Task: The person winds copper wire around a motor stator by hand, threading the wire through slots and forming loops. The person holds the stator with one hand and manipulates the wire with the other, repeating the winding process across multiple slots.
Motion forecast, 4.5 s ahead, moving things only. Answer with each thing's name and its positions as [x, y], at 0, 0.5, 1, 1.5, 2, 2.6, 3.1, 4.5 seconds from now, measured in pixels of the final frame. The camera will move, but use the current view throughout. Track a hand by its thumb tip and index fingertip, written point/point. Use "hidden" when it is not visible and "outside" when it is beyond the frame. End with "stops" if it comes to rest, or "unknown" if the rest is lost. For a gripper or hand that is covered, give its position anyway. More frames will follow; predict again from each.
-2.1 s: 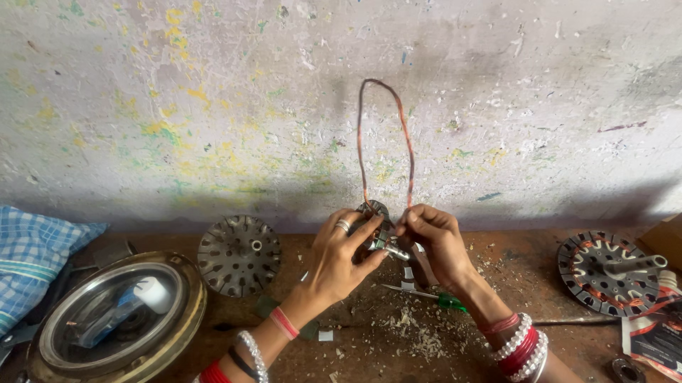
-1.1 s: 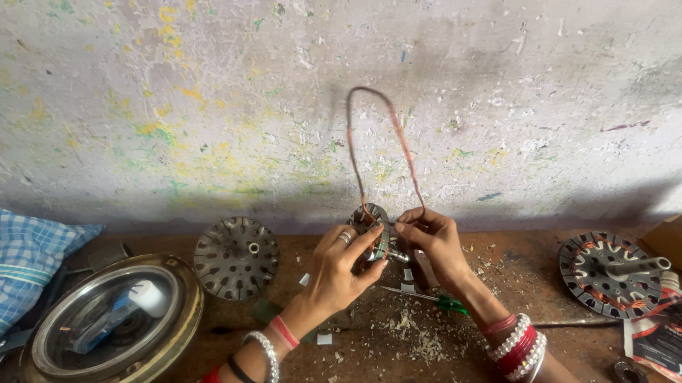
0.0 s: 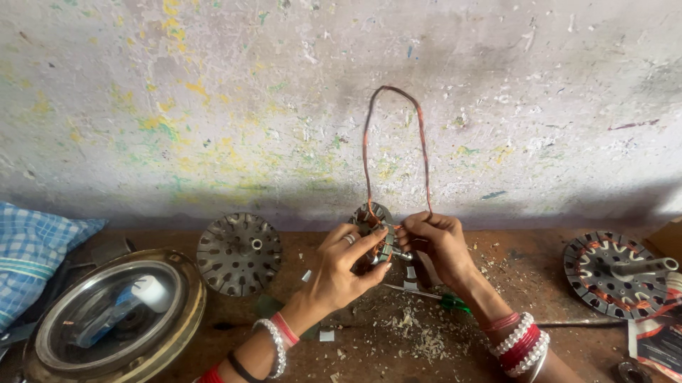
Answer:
slotted metal motor stator with copper windings: [375, 232] [375, 232] [367, 227] [361, 230] [359, 231] [377, 249] [380, 253] [364, 241]
loop of copper wire: [390, 88] [393, 84] [350, 95] [406, 82] [414, 104] [374, 107] [370, 106] [294, 194]
left hand: [387, 265]/[383, 231] [387, 266]/[380, 234] [399, 248]/[407, 211] [400, 227]/[409, 222] [404, 231]/[411, 226] [382, 213]/[396, 203] [400, 228]/[403, 220] [350, 206]/[358, 213]
right hand: [411, 223]/[405, 226] [407, 224]/[403, 228] [418, 217]/[411, 218] [436, 206]/[430, 206] [456, 195]/[449, 195] [420, 220]/[416, 220] [418, 220]/[415, 214] [382, 249]/[384, 221]

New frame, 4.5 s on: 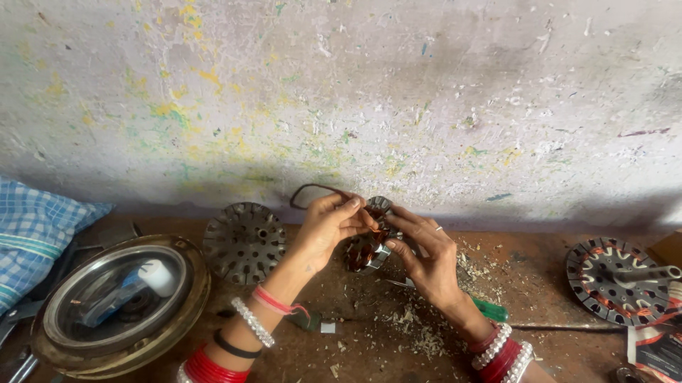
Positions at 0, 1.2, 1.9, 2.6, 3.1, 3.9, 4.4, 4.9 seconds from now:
slotted metal motor stator with copper windings: [370, 236] [370, 234] [385, 225] [373, 234] [369, 234] [368, 233] [382, 229] [376, 236]
loop of copper wire: [303, 187] [236, 179] [267, 164] [264, 190] [293, 190] [260, 179] [254, 216] [253, 218]
left hand: [357, 202]/[365, 209] [233, 182]/[235, 178] [379, 231]/[384, 218] [361, 228]/[358, 231] [317, 207]/[316, 211] [251, 173]/[248, 171] [367, 228]/[378, 204] [380, 225]/[373, 227]

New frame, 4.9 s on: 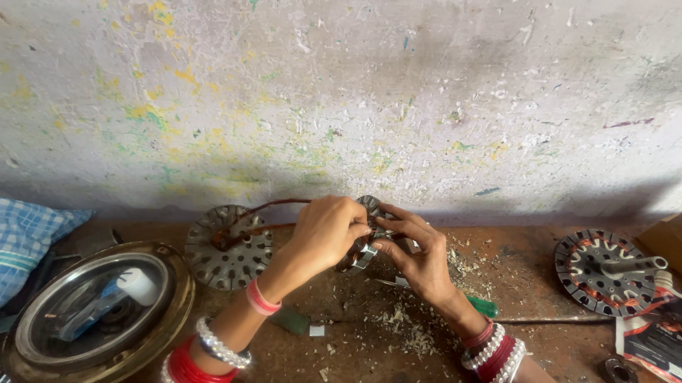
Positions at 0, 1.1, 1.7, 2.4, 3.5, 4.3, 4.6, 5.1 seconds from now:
slotted metal motor stator with copper windings: [364, 236] [359, 234] [365, 235] [360, 232] [365, 230] [364, 230] [367, 231] [385, 231]
loop of copper wire: [237, 221] [330, 216] [255, 216] [219, 195] [337, 58] [384, 46] [392, 73] [411, 48]
left hand: [368, 225]/[361, 228] [318, 195]/[315, 182] [365, 280]/[326, 268] [365, 248]/[370, 221] [373, 255]/[366, 223] [373, 257]/[370, 218] [374, 257]/[370, 220] [389, 225]/[384, 220]
right hand: [374, 248]/[377, 223] [373, 246]/[365, 228] [375, 248]/[366, 237] [378, 227]/[377, 216] [391, 218]/[388, 216] [424, 205]/[418, 207] [428, 201]/[422, 200] [431, 196]/[424, 197]

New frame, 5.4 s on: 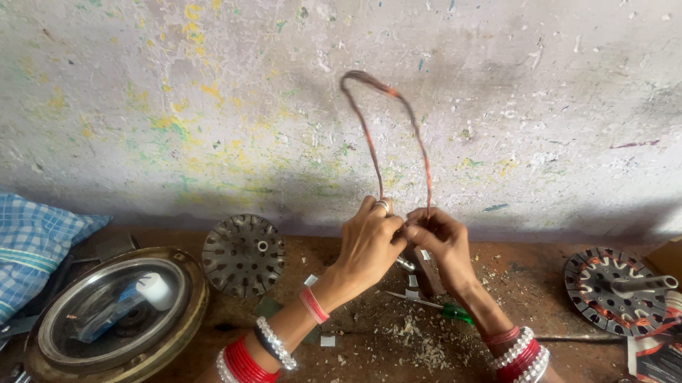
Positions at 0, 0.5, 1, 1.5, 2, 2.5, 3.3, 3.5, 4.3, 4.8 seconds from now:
slotted metal motor stator with copper windings: [396, 243] [395, 242] [379, 258] [377, 256] stops
loop of copper wire: [358, 76] [350, 102] [326, 102] [307, 122] [297, 125] [311, 111] [276, 158] [272, 158] [260, 221] [258, 243]
left hand: [401, 235]/[398, 225] [406, 232]/[397, 230] [407, 237]/[402, 234] [387, 237]/[397, 225] [386, 237]/[396, 224] [385, 241]/[397, 222] [385, 235]/[396, 222] [383, 233]/[394, 221] [388, 239]/[393, 231] [376, 240]/[377, 242]
right hand: [411, 231]/[411, 222] [413, 229]/[410, 224] [414, 228]/[410, 224] [410, 231]/[408, 227] [409, 238]/[406, 232] [409, 235]/[407, 235] [406, 230]/[403, 227] [407, 233]/[402, 228] [403, 215]/[394, 211] [384, 256]/[386, 237]

